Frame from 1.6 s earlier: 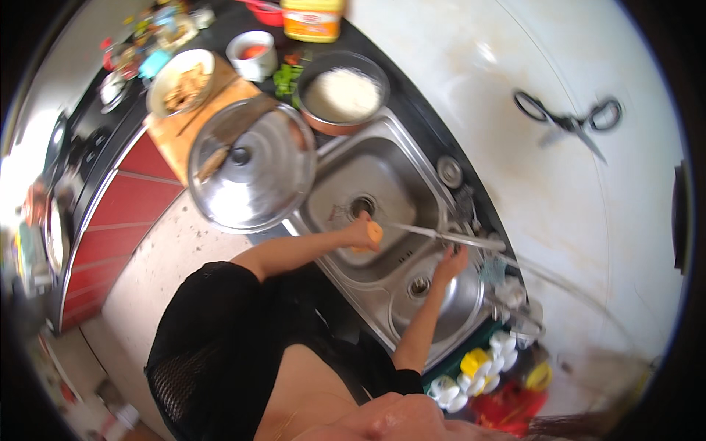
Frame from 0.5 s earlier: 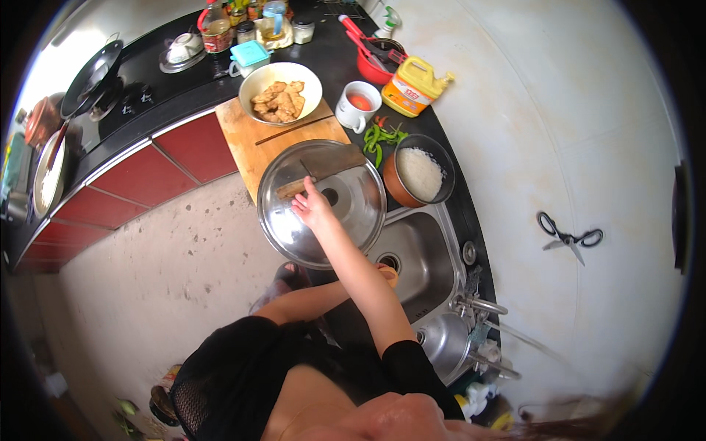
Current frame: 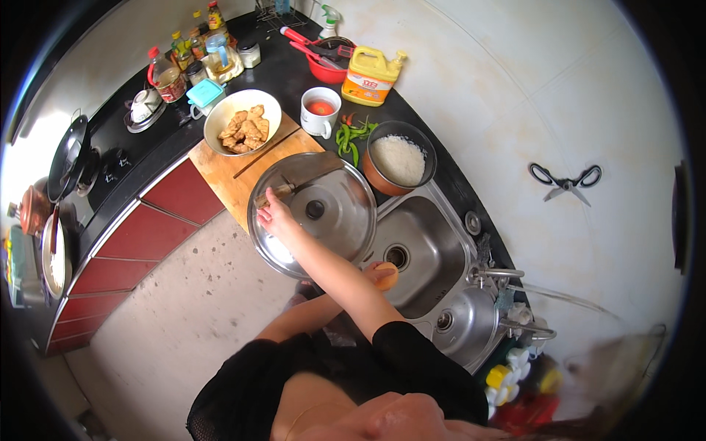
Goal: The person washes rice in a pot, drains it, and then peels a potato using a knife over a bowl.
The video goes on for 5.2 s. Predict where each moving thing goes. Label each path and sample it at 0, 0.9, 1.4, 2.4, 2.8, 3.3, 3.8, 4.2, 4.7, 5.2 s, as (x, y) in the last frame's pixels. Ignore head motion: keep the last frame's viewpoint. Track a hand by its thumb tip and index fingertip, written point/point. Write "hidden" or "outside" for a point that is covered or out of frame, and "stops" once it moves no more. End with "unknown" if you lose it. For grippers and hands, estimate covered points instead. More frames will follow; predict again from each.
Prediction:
peeled orange sweet potato: (382, 276) (402, 259) (405, 264) (404, 253) (406, 261) (406, 252) (393, 157) (378, 160) (257, 208) (226, 211)
dark cleaver with wooden handle: (306, 173) (466, 278) (435, 265) (453, 264) (434, 266) (433, 253) (414, 144) (444, 173) (369, 200) (328, 180)
left hand: (394, 270)/(388, 265) (403, 255)/(411, 251) (412, 264)/(418, 256) (410, 256)/(411, 244) (411, 261)/(417, 252) (411, 244)/(417, 238) (397, 145)/(398, 144) (378, 146)/(384, 146) (247, 195)/(256, 192) (223, 201)/(228, 196)
right hand: (267, 188)/(266, 197) (448, 305)/(449, 304) (435, 299)/(436, 293) (450, 300)/(449, 298) (431, 300)/(431, 297) (430, 287)/(430, 282) (421, 181)/(424, 175) (437, 197)/(433, 197) (371, 241)/(383, 231) (322, 217)/(320, 201)

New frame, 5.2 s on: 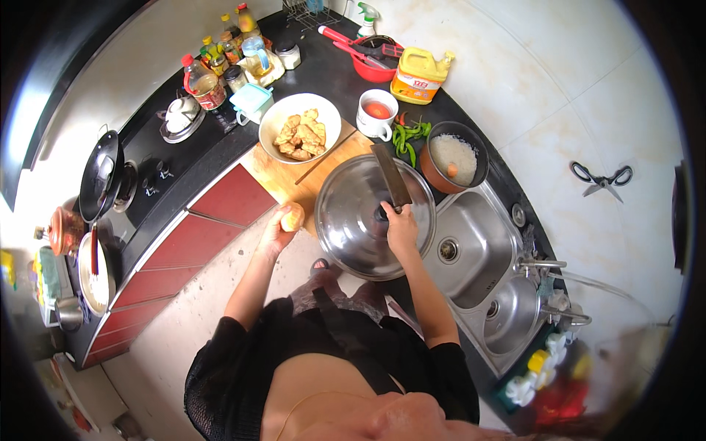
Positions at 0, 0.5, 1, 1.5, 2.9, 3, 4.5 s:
peeled orange sweet potato: (291, 217) (300, 198) (320, 199) (339, 199) (302, 198) (306, 194) (321, 175)
dark cleaver with wooden handle: (393, 182) (397, 183) (459, 275) (485, 317) (411, 182) stops
round steel pot lid: (375, 217) (382, 218) (436, 305) (458, 336) (479, 314) stops
left hand: (288, 207)/(290, 201) (296, 196)/(301, 195) (313, 195)/(314, 190) (334, 213)/(328, 187) (312, 216)/(298, 199) (316, 214)/(301, 197) (333, 195)/(331, 191)
right hand: (389, 218)/(386, 202) (387, 225)/(395, 211) (448, 318)/(457, 301) (466, 347)/(478, 335) (411, 218)/(415, 200) (411, 217)/(416, 199) (366, 227)/(374, 225)

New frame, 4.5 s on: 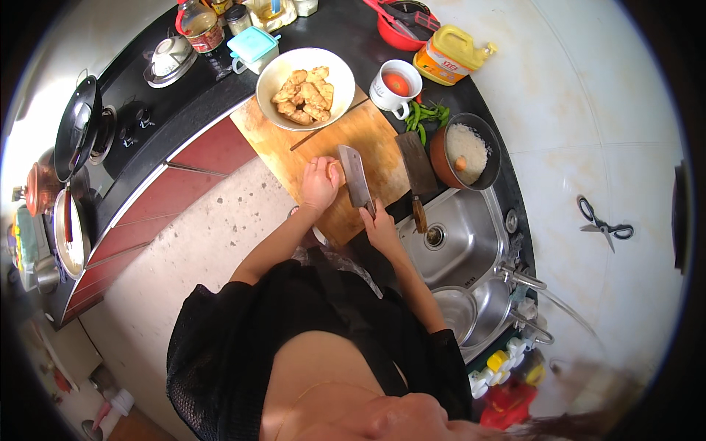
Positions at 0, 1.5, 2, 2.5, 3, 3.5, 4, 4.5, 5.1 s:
shiny silver cleaver: (356, 181) (397, 158) (369, 179) (397, 188) (373, 175) (389, 168) (424, 197) (455, 212) (455, 212)
orange sweet potato chunks: hidden hidden hidden (370, 173) (362, 172) (362, 169) (372, 171) (456, 155) (456, 155)
left hand: (332, 168)/(330, 162) (330, 174)/(325, 164) (347, 188)/(328, 164) (365, 174)/(367, 161) (358, 174)/(355, 165) (355, 170)/(358, 155) (373, 181)/(375, 168) (444, 141)/(441, 137) (436, 142)/(442, 125)
right hand: (362, 210)/(371, 207) (390, 203)/(400, 200) (381, 210)/(384, 213) (399, 218)/(406, 218) (372, 200)/(384, 199) (399, 191)/(396, 192) (427, 228)/(422, 233) (450, 243)/(445, 247) (446, 244)/(439, 248)

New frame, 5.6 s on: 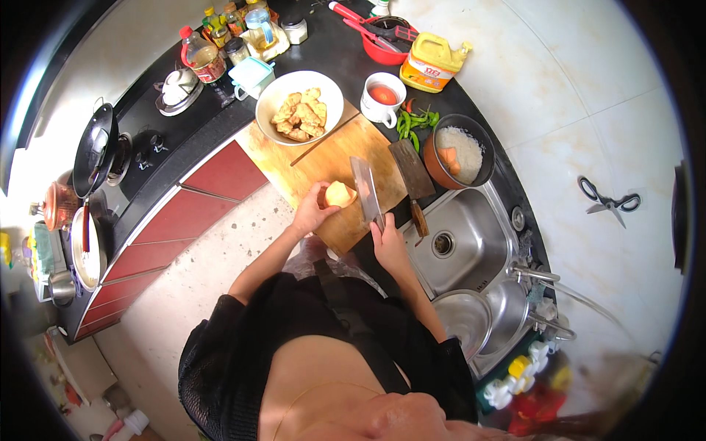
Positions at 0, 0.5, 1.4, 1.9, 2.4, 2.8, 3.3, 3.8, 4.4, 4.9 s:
peeled orange sweet potato: (340, 195) (338, 201) (339, 195) (333, 193) (336, 194) (337, 193) (332, 192) (331, 230) (363, 189) (368, 195)
shiny silver cleaver: (367, 193) (354, 199) (361, 196) (374, 192) (374, 191) (351, 192) (356, 192) (371, 196) (375, 192) (383, 194)
left hand: (339, 209)/(333, 184) (342, 211)/(336, 185) (338, 183)/(335, 184) (334, 184)/(323, 177) (338, 195)/(328, 184) (340, 196)/(326, 191) (334, 191)/(328, 189) (340, 245)/(338, 220) (356, 206)/(350, 181) (362, 201)/(356, 191)
right hand: (373, 226)/(382, 220) (359, 223)/(371, 221) (373, 219)/(371, 224) (377, 222)/(380, 223) (377, 221)/(388, 220) (355, 221)/(367, 218) (363, 218)/(363, 221) (372, 222)/(371, 229) (375, 225)/(382, 225) (381, 225)/(389, 226)

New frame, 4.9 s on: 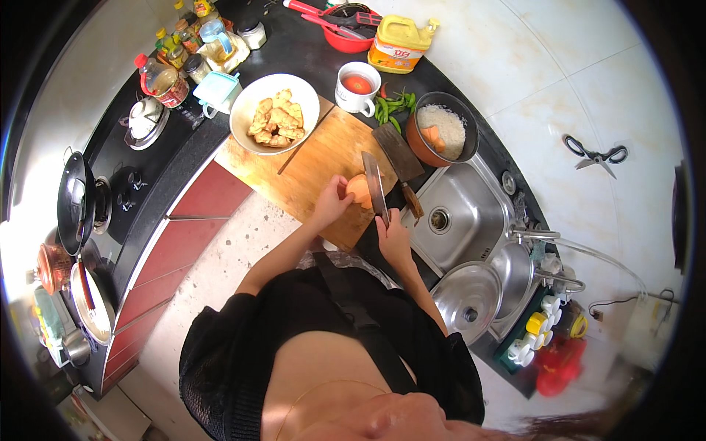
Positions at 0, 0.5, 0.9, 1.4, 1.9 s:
peeled orange sweet potato: (359, 189) (357, 182) (326, 189) (320, 193) (317, 199)
shiny silver cleaver: (375, 186) (369, 182) (341, 182) (370, 169) (348, 178)
left hand: (354, 195)/(346, 186) (360, 189)/(351, 179) (332, 191)/(325, 181) (324, 193)/(319, 180) (318, 198)/(314, 184)
right hand: (379, 217)/(387, 216) (364, 210)/(374, 208) (349, 207)/(353, 207) (374, 194)/(371, 198) (353, 206)/(363, 199)

